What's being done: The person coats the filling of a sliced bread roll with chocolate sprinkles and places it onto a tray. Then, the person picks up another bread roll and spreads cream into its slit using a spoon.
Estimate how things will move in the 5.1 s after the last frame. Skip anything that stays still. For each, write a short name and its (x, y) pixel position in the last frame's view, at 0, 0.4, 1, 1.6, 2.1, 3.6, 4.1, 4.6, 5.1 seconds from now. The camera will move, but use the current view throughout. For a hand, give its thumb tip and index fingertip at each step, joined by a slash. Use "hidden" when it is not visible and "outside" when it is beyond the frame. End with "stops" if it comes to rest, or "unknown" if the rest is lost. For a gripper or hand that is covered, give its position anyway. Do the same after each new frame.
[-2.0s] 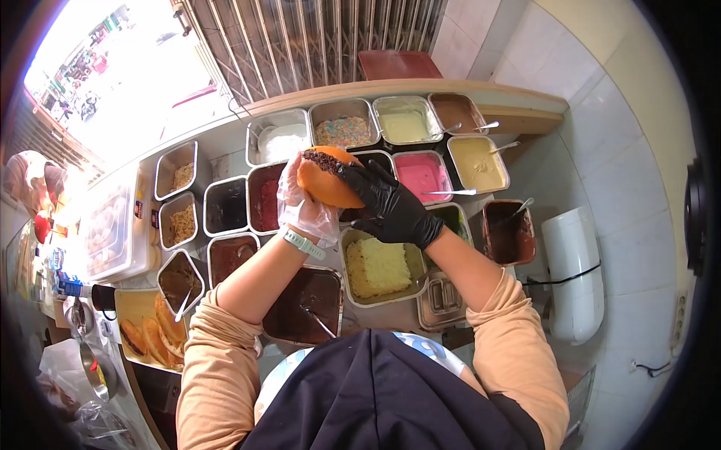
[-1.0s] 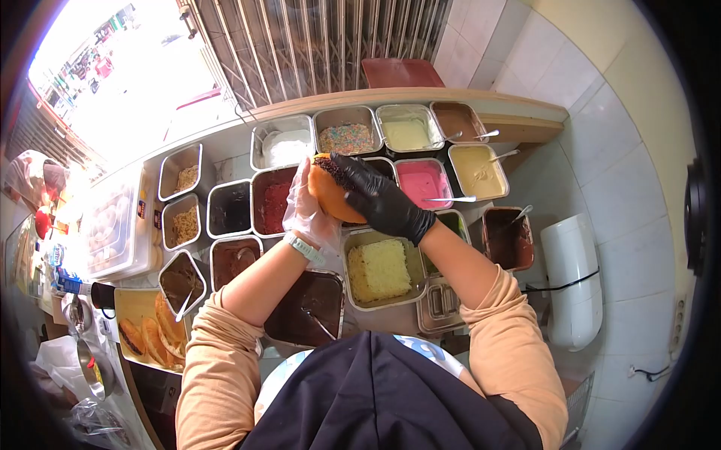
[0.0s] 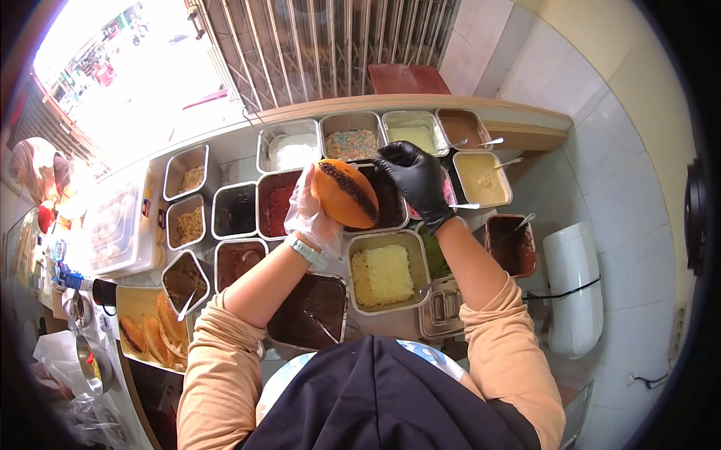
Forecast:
bread roll with chocolate sprinkles: (345, 193) (331, 190) (347, 193) (335, 186) (334, 181) (325, 181) (331, 183) stops
left hand: (309, 165)/(338, 162) (310, 169)/(336, 158) (313, 162)/(343, 162) (295, 163)/(327, 159) (294, 165)/(329, 158) (283, 165)/(310, 158) (289, 166)/(322, 159) (293, 166)/(323, 160) (287, 168)/(320, 163)
right hand: (374, 162)/(373, 155) (325, 209)/(323, 167) (359, 173)/(355, 167) (394, 190)/(389, 183) (393, 216)/(377, 175) (375, 214)/(372, 211) (382, 194)/(374, 186) (364, 188)/(358, 177) (387, 193)/(374, 168)

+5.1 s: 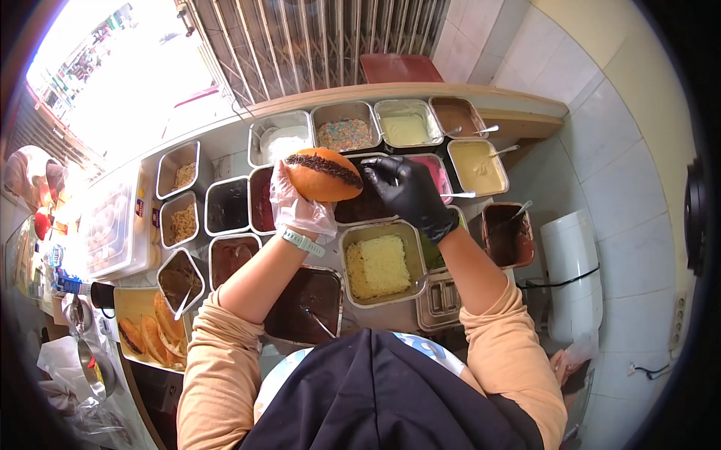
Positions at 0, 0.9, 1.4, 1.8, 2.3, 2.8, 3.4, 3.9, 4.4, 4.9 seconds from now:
bread roll with chocolate sprinkles: (323, 174) (326, 174) (327, 174) (331, 177) (329, 179) (332, 174) (342, 171) (337, 175) (169, 242) (112, 386)
right hand: (379, 183)/(365, 158) (383, 201)/(350, 166) (376, 202)/(345, 173) (369, 196)/(342, 168) (341, 208)/(323, 164) (364, 161)/(356, 135) (367, 168)/(350, 157) (382, 169)/(383, 164) (396, 171)/(381, 161) (348, 193)/(332, 155)

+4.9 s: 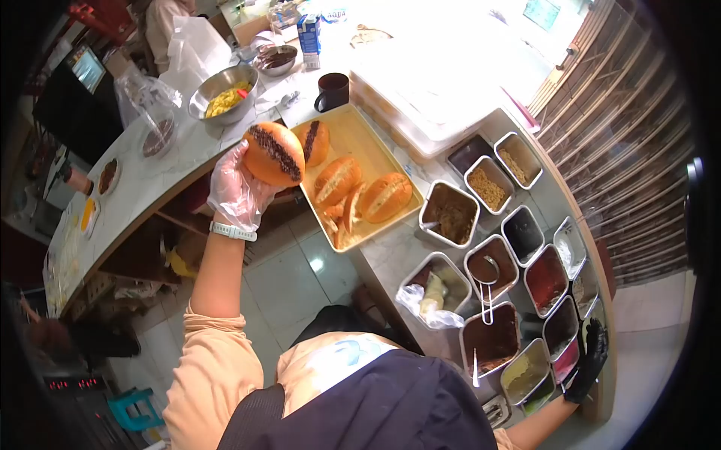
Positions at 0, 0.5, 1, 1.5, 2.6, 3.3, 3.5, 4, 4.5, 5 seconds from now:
bread roll with chocolate sprinkles: (274, 154) (346, 131) (356, 139) stops
left hand: (247, 146)/(270, 132) (331, 117)/(342, 116) (342, 124)/(349, 126) (333, 116)/(342, 125) (313, 264)/(354, 263) (219, 250)/(220, 245) (188, 214)/(219, 208) (141, 207)/(151, 200) (114, 272)/(126, 259) (90, 232)/(100, 220)
right hand: (583, 341)/(601, 322) (585, 345)/(604, 333) (567, 357)/(579, 342) (574, 360)/(578, 341) (567, 397)/(587, 382) (543, 364)/(557, 357) (520, 294)/(536, 281) (286, 58)/(289, 56) (197, 124)/(193, 128) (168, 151)/(166, 153)

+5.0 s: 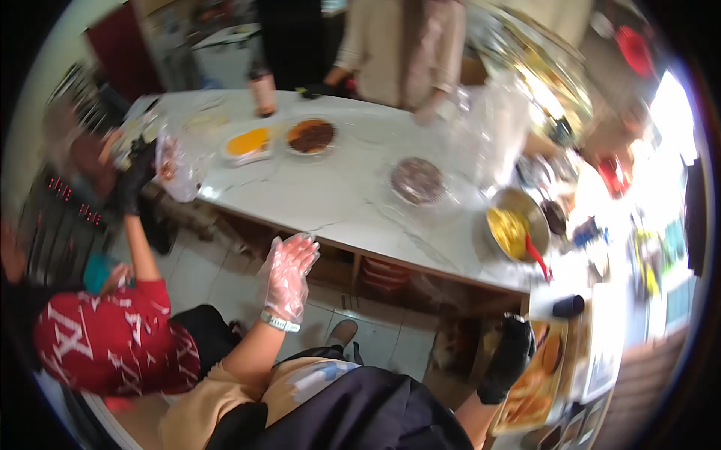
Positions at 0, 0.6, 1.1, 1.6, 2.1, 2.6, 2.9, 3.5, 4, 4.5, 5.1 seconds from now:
plain slit bread roll: (527, 386) (527, 386) (527, 386) (527, 386) (527, 386) (527, 386) (527, 386) (548, 419) outside outside (502, 424)
left hand: (275, 242)/(301, 238) (253, 341)/(274, 336) (148, 370)/(159, 386) (163, 361)/(162, 377) (416, 439)/outside (535, 400)/(530, 396) (521, 383)/(530, 389) (560, 414)/(566, 406) outside outside/(520, 448) (495, 422)/(523, 406)
right hand: (515, 331)/(506, 322) (461, 403)/(448, 393) (280, 441)/(276, 442) outside outside outside outside unknown

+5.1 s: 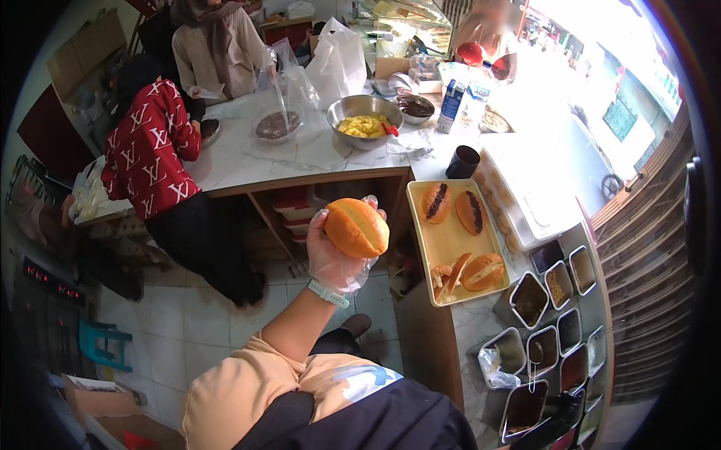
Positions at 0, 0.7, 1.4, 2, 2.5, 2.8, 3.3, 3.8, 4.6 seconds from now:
plain slit bread roll: (357, 227) (346, 226) (339, 228) (306, 215) (228, 210) (202, 145) (312, 124) (281, 158) (229, 294)
left hand: (326, 212)/(364, 199) (317, 213)/(352, 202) (305, 217)/(335, 205) (276, 205)/(307, 185) (203, 201)/(230, 177) (176, 141)/(206, 113) (284, 106)/(314, 95) (256, 145)/(286, 130) (198, 281)/(224, 259)
right hand: (576, 384)/(570, 372) (573, 399)/(567, 385) (570, 404)/(564, 389) (577, 386)/(571, 371) (572, 331)/(563, 315) (558, 299)/(544, 288) (533, 284)/(522, 277) (529, 278)/(517, 271) (524, 393)/(515, 385)

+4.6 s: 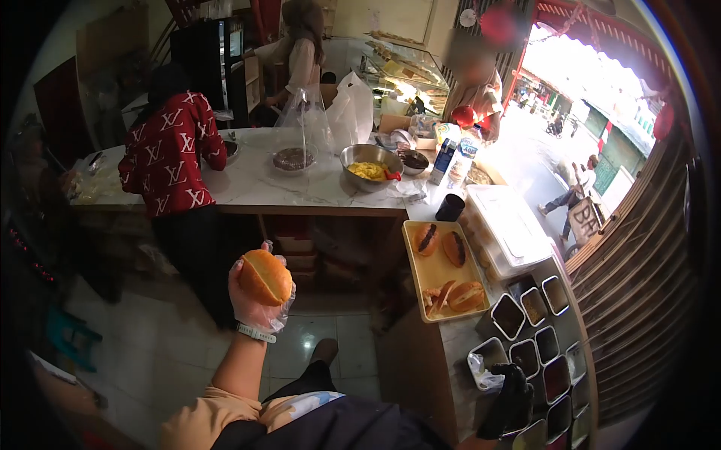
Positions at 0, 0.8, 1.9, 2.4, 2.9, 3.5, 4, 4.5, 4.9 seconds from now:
plain slit bread roll: (266, 277) (259, 243) (203, 242) (109, 280) (94, 275) (103, 294) (106, 334) (105, 305) (164, 218)
metal container of white cream: hidden hidden hidden hidden (196, 75) (196, 75) (222, 101) (209, 86) (330, 175)
left hand: (240, 261)/(268, 246) (238, 226)/(266, 213) (184, 231)/(208, 215) (94, 279)/(103, 258) (81, 273)/(89, 255) (90, 296)/(94, 277) (93, 343)/(93, 327) (93, 308)/(95, 290) (149, 210)/(168, 199)
right hand: (516, 369)/(507, 365) (488, 368)/(481, 364) (405, 280)/(398, 281) (246, 204)/(246, 207) (210, 173)/(212, 178) (276, 100)/(274, 111) (278, 78)/(272, 84) (287, 107)/(280, 107) (333, 208)/(346, 201)

